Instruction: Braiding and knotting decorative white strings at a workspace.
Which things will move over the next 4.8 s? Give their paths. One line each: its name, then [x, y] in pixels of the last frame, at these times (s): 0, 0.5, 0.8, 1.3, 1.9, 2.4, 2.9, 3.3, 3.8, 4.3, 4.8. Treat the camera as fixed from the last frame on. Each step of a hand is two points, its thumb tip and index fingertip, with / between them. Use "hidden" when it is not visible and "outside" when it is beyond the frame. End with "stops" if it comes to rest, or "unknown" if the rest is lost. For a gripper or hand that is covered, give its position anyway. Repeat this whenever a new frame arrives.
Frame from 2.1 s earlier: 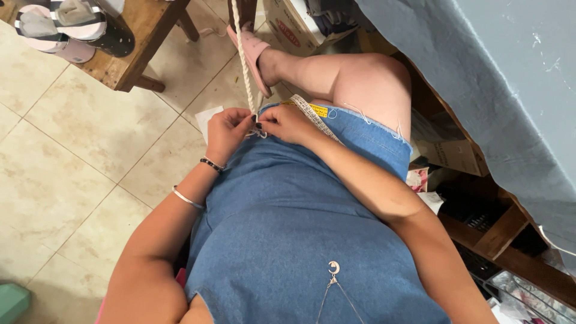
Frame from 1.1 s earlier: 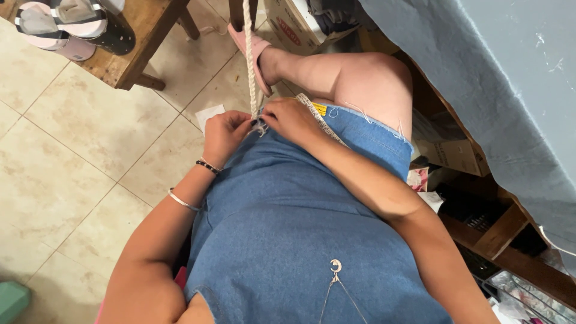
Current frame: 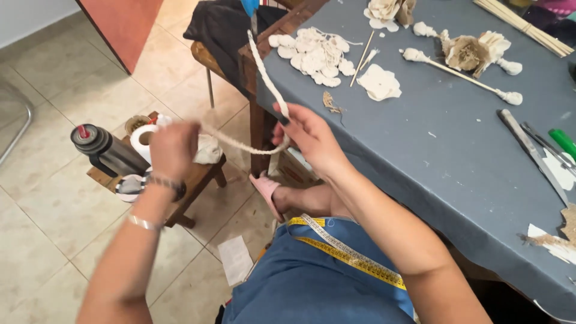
braided white cord: [283, 144] [299, 143] [294, 143] [263, 152] [287, 206] [307, 218] [299, 217] [300, 217] [300, 217] [301, 216] [305, 208]
left hand: [198, 130]/[199, 133] [227, 38]/[233, 46] [225, 34]/[227, 47] [258, 216]/[259, 214] [305, 259]/[304, 256] [322, 275]/[320, 271] [318, 283]/[320, 284] [319, 283]/[317, 281] [319, 284]/[314, 276] [316, 269]/[317, 268] [324, 261]/[326, 262]
right hand: [284, 123]/[277, 108] [304, 142]/[299, 132] [299, 141]/[297, 135] [283, 177]/[276, 169] [312, 256]/[305, 251] [329, 271]/[327, 267] [321, 273]/[320, 268] [321, 274]/[319, 270] [322, 273]/[322, 269] [323, 273]/[322, 269] [332, 267]/[328, 272]

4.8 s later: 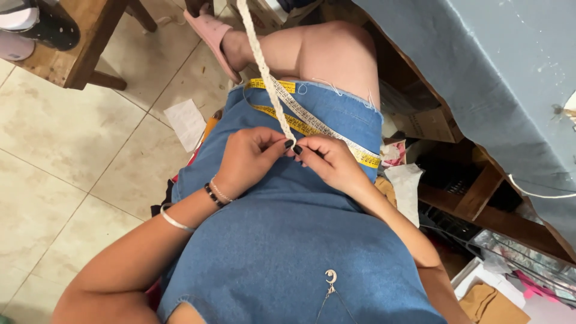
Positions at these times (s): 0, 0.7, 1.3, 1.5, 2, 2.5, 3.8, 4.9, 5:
braided white cord: [263, 67] [258, 75] [253, 82] [258, 86] [261, 93] [257, 89] [272, 85] [261, 88] [266, 88]
left hand: [287, 141]/[290, 143] [277, 155]/[280, 151] [275, 156]/[277, 154] [277, 158]/[277, 155] [287, 174]/[288, 171] [289, 167]/[282, 166] [288, 159]/[293, 155] [285, 161]/[283, 146] [284, 162]/[282, 150]
right hand: [297, 149]/[292, 155] [286, 155]/[280, 146] [278, 158]/[272, 145] [284, 156]/[280, 149] [290, 159]/[290, 152] [288, 164]/[287, 157] [295, 166]/[295, 167] [297, 158]/[293, 151] [296, 159]/[292, 152]

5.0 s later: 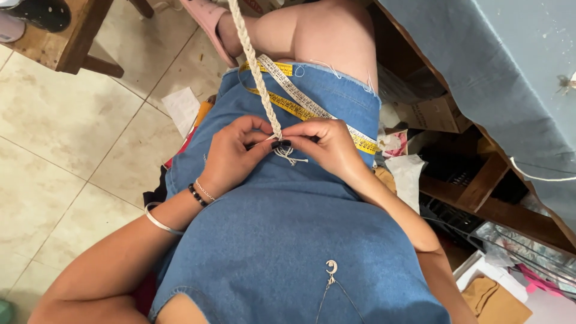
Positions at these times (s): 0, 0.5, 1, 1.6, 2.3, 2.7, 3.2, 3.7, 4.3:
braided white cord: [253, 65] [237, 68] [247, 68] [253, 67] [270, 57] [267, 58] [252, 59] [254, 65] [268, 74]
left hand: [274, 143]/[271, 131] [282, 159]/[283, 158] [286, 158]/[278, 156] [279, 144]/[283, 140] [292, 117]/[295, 112] [290, 130]/[291, 123] [280, 127]/[282, 120] [276, 143]/[277, 125] [296, 165]/[297, 160]
right hand: [285, 140]/[281, 133] [278, 141]/[278, 134] [282, 147]/[281, 141] [287, 144]/[285, 138] [300, 129]/[296, 128] [292, 137]/[298, 132] [291, 132]/[288, 109] [289, 134]/[286, 129] [311, 160]/[311, 154]

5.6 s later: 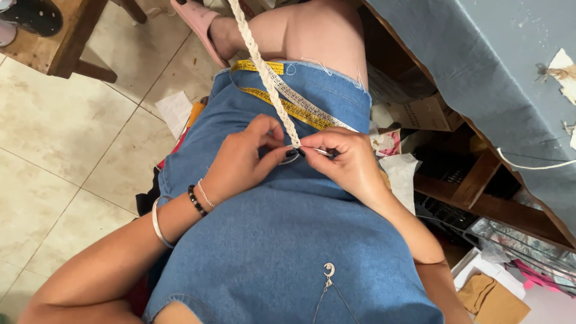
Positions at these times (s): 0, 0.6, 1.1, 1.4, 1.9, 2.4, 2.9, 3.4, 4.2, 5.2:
braided white cord: [262, 72] [266, 72] [262, 71] [261, 61] [237, 48] outside outside outside outside outside
left hand: [290, 153]/[287, 143] [291, 145]/[294, 140] [291, 152]/[294, 146] [293, 152]/[295, 146] [278, 141]/[273, 141] [240, 134]/[233, 136] [171, 105]/[160, 110] outside outside outside
right hand: [302, 151]/[300, 144] [305, 152]/[304, 149] [298, 156]/[300, 155] [298, 155]/[303, 148] [262, 110]/[263, 109] [220, 49]/[209, 30] unknown

